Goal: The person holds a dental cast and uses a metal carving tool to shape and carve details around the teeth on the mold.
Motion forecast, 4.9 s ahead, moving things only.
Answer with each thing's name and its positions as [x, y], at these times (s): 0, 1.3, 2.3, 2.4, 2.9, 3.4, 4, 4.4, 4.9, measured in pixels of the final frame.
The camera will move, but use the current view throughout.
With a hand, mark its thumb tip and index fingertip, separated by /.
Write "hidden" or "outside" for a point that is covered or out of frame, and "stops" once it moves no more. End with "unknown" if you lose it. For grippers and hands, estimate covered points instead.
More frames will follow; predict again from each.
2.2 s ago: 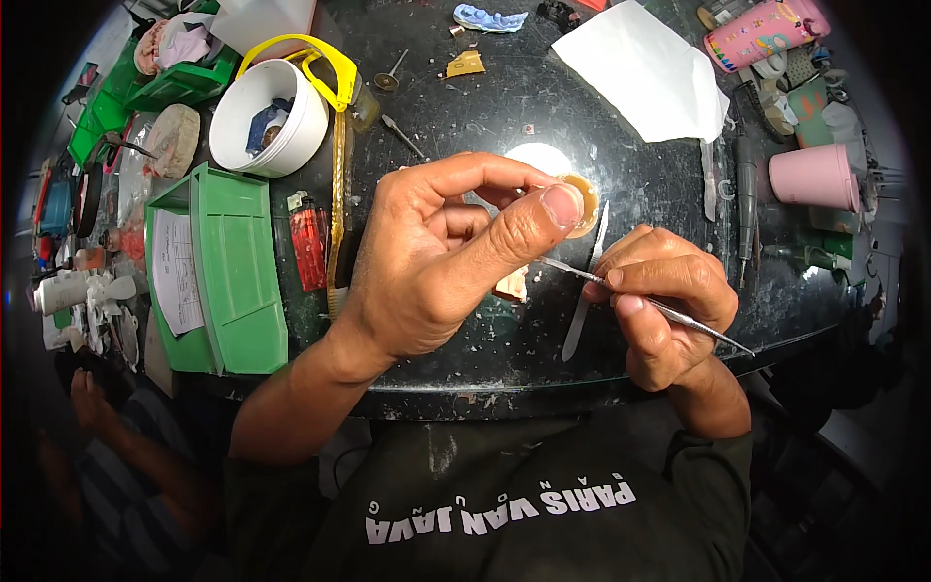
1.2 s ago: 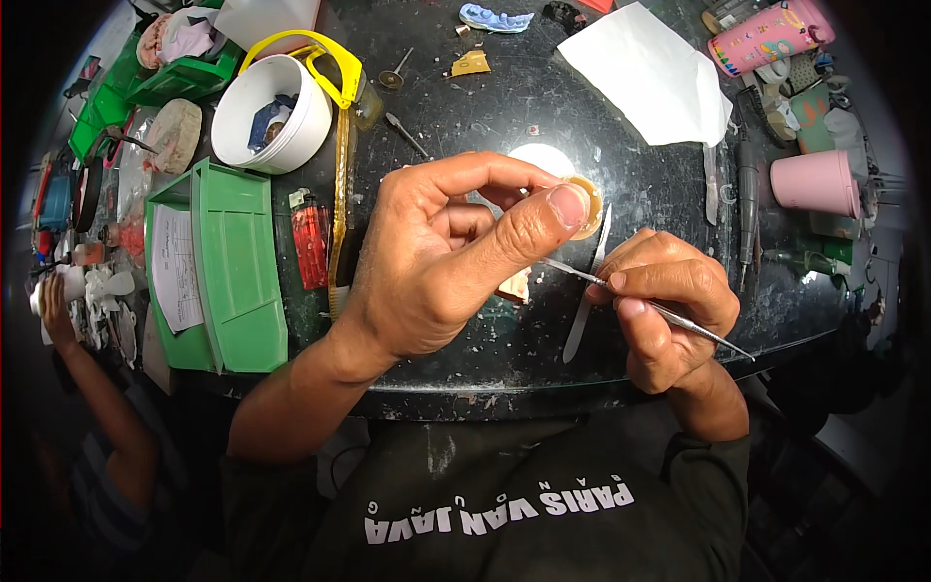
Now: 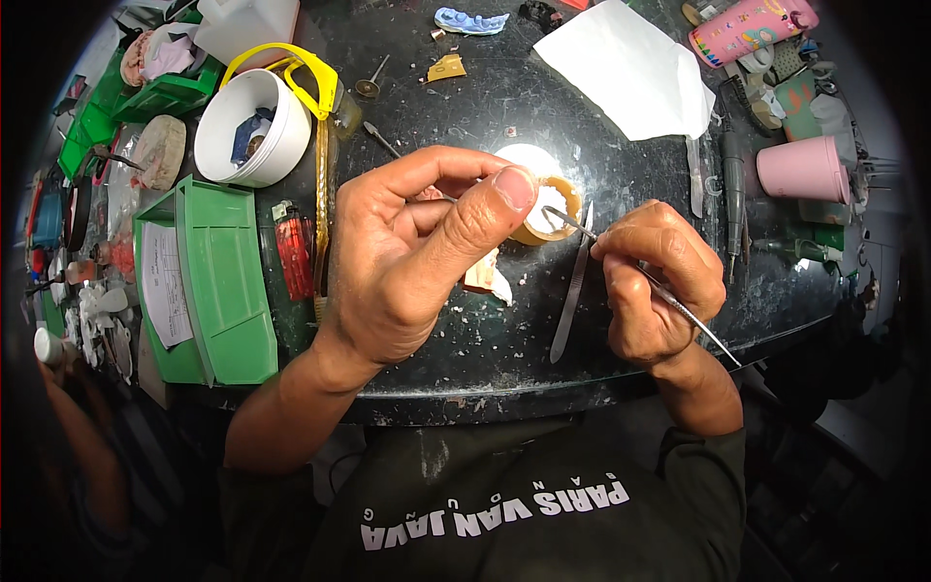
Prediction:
double-ended metal carving tool: [649, 279] [618, 310] [618, 310] [618, 310] [614, 312] [617, 316] [616, 318] stops
left hand: [506, 165]/[524, 169] [519, 185]/[541, 180] stops
right hand: [620, 248]/[612, 242] [589, 297]/[581, 288] [586, 295]/[580, 284] [585, 296]/[580, 285] [592, 296]/[583, 286] [591, 301]/[583, 292] [590, 303]/[580, 296] stops

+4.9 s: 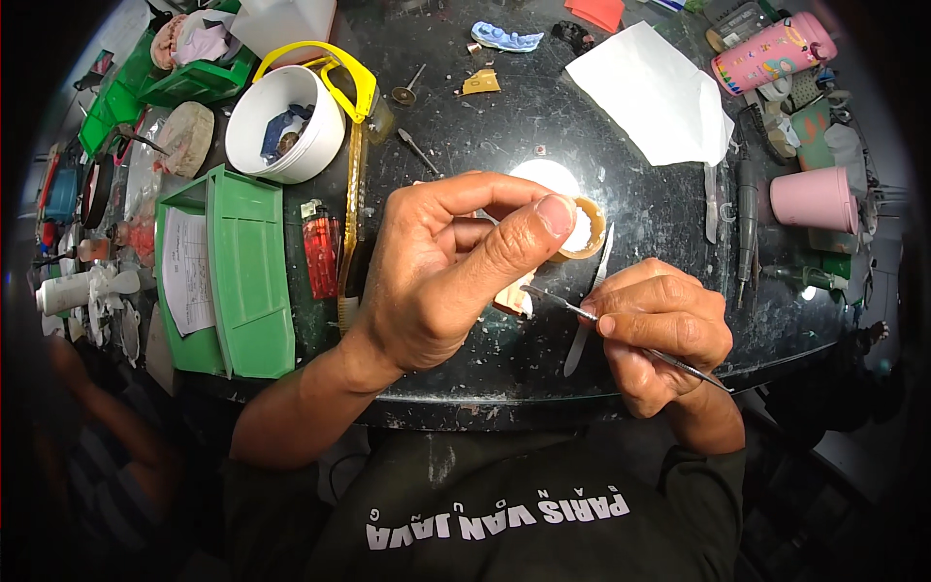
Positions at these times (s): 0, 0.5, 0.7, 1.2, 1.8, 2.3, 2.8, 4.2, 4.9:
peach horseshoe-shaped dental cast: [512, 294] [561, 254] [557, 252] [555, 199] [524, 177] [521, 178] [527, 189] [522, 184] [560, 179]
double-ended metal carving tool: [631, 339] [676, 338] [661, 340] [698, 289] [689, 305] [706, 241] [696, 235] [708, 261] [715, 302]
left hand: [547, 195]/[571, 199] [550, 233]/[566, 197] [546, 222]/[560, 194] [456, 133]/[549, 161] [409, 133]/[519, 139] [423, 140]/[498, 133] [463, 147]/[513, 151] [421, 139]/[521, 142] [513, 232]/[526, 130]
right hand: [611, 320]/[604, 316] [661, 330]/[668, 320] [644, 329]/[643, 318] [684, 313]/[666, 261] [648, 265]/[651, 240] [643, 220]/[642, 224] [640, 214]/[636, 227] [664, 231]/[675, 224] [676, 281]/[702, 265]

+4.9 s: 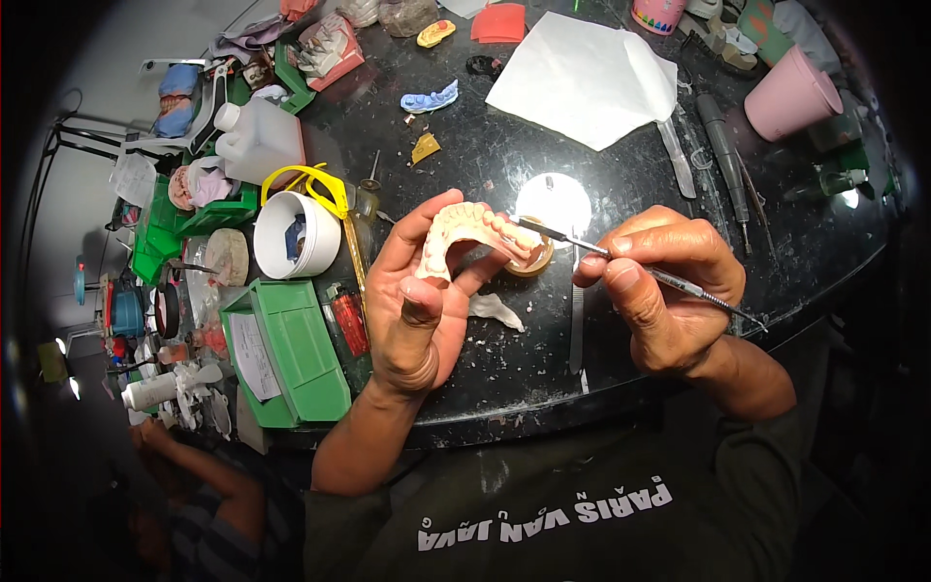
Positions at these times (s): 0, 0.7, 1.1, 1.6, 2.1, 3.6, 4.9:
peach horseshoe-shaped dental cast: [468, 221] [470, 236] [474, 251] [477, 260] stops
double-ended metal carving tool: [649, 271] [641, 290] [618, 303] [607, 314] [603, 318] [597, 338] [594, 337]
left hand: [411, 285]/[449, 185] [512, 314]/[442, 190] [511, 336]/[446, 210] [513, 344]/[461, 219] [520, 341]/[461, 221] [523, 341]/[462, 226] [519, 353]/[460, 226]
right hand: [598, 266]/[619, 241] [609, 279]/[609, 260] [588, 298]/[585, 286] [577, 303]/[569, 293] [567, 313]/[560, 299] [571, 327]/[553, 314] [572, 333]/[554, 315]

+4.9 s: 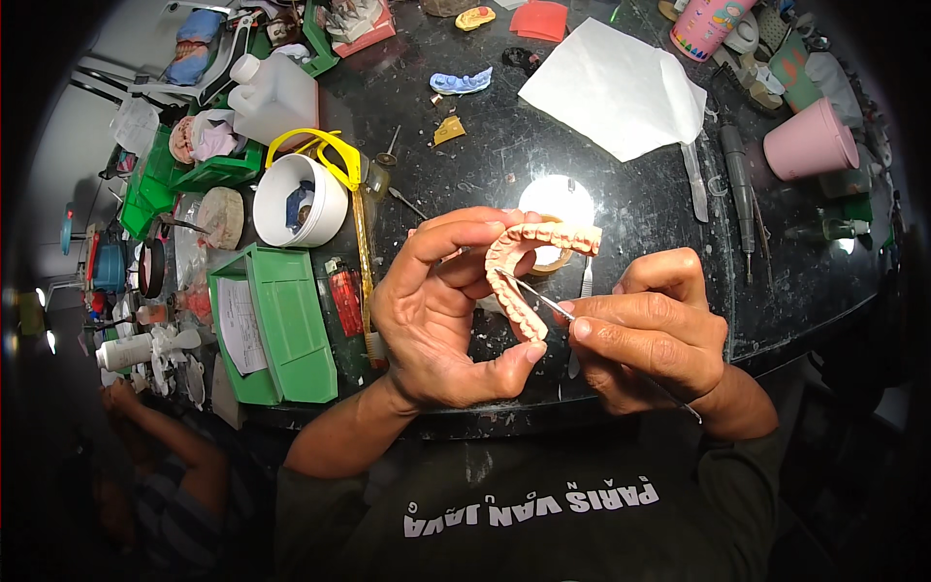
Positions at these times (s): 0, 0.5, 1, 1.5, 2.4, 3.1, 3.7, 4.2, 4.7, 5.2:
peach horseshoe-shaped dental cast: [505, 250] [505, 250] [502, 253] [497, 254] [496, 265] [493, 257] [505, 269] [485, 247] [439, 258] [437, 261]
double-ended metal carving tool: [608, 345] [606, 346] [611, 347] [603, 350] [613, 367] [620, 341] [640, 305] [662, 285] [653, 266] [658, 266]
left hand: [531, 353]/[492, 215] [537, 347]/[490, 216] [537, 352]/[487, 216] [533, 359]/[482, 214] [542, 325]/[477, 241] [548, 308]/[490, 224] [528, 298]/[495, 207] [522, 280]/[470, 189] [501, 339]/[395, 180] [504, 355]/[382, 182]
right hand: [583, 338]/[575, 319] [583, 342]/[575, 318] [584, 342]/[576, 318] [578, 342]/[571, 320] [581, 339]/[574, 328] [593, 331]/[592, 317] [613, 292]/[614, 276] [621, 265]/[619, 258] [606, 247]/[605, 248] [612, 243]/[611, 245]

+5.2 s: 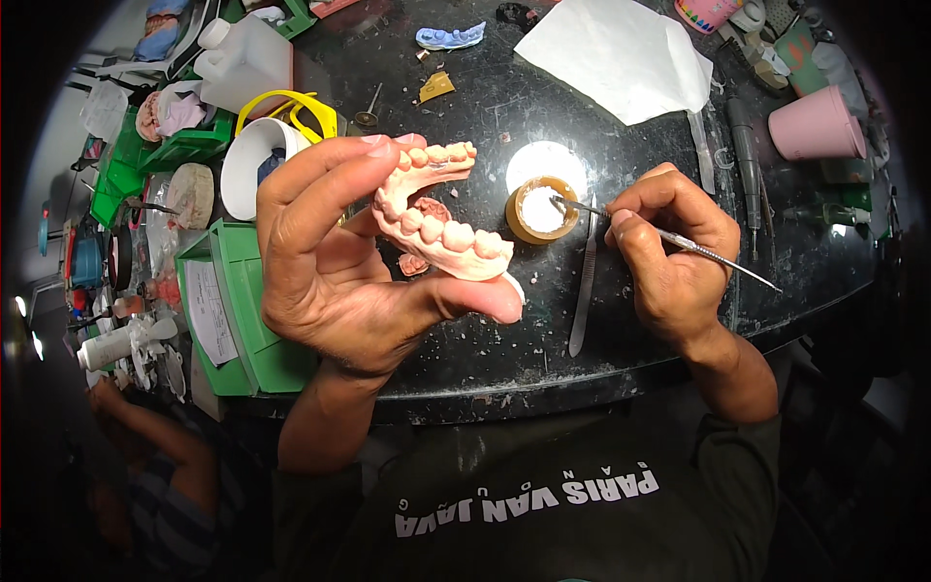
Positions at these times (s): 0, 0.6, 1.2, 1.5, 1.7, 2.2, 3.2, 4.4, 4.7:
peach horseshoe-shaped dental cast: [426, 227] [431, 232] [436, 227] [497, 255] [511, 244] [524, 218] [503, 204] [501, 195] [504, 194]
double-ended metal carving tool: [669, 237] [662, 235] [680, 243] [652, 258] [649, 250] [690, 247] [627, 306] [601, 319] [607, 317]
left hand: [506, 337]/[358, 133] [512, 336]/[371, 137] [523, 324]/[400, 145] [555, 312]/[481, 185] [548, 293]/[498, 181] [505, 232]/[494, 197] [492, 228]/[493, 219] [484, 226]/[488, 217] [481, 229]/[487, 218]
right hand: [619, 210]/[618, 212] [608, 211]/[609, 211] [634, 211]/[627, 209] [586, 268]/[606, 210] [568, 263]/[593, 210] [638, 217]/[639, 184] [590, 274]/[594, 261] [578, 287]/[577, 273] [581, 287]/[585, 272]

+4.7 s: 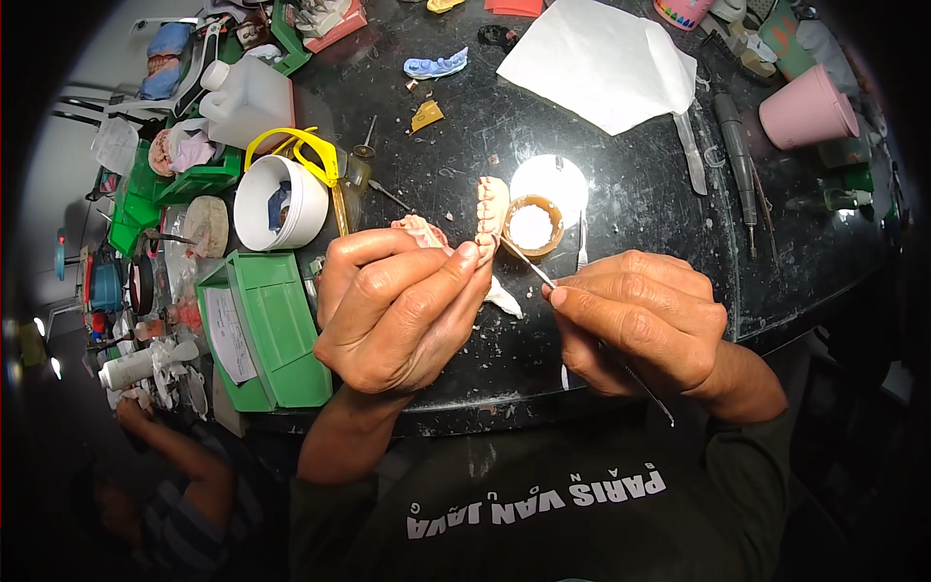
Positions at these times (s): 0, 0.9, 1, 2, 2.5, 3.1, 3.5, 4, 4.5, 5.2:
double-ended metal carving tool: [592, 327] [641, 274] [639, 273] [637, 273] [619, 318] [587, 320] stops
left hand: [473, 250]/[473, 241] [460, 231]/[456, 226] [460, 233]/[455, 229] [467, 241]/[461, 232] [475, 248]/[466, 239] [477, 244]/[469, 236] stops
right hand: [569, 301]/[566, 287] [587, 243]/[595, 243] [587, 243]/[594, 241] [584, 237]/[591, 239] [600, 286]/[592, 275] [559, 296]/[558, 281] [547, 322]/[559, 292] [551, 314]/[561, 292] [551, 310]/[558, 291] [555, 323]/[560, 297]

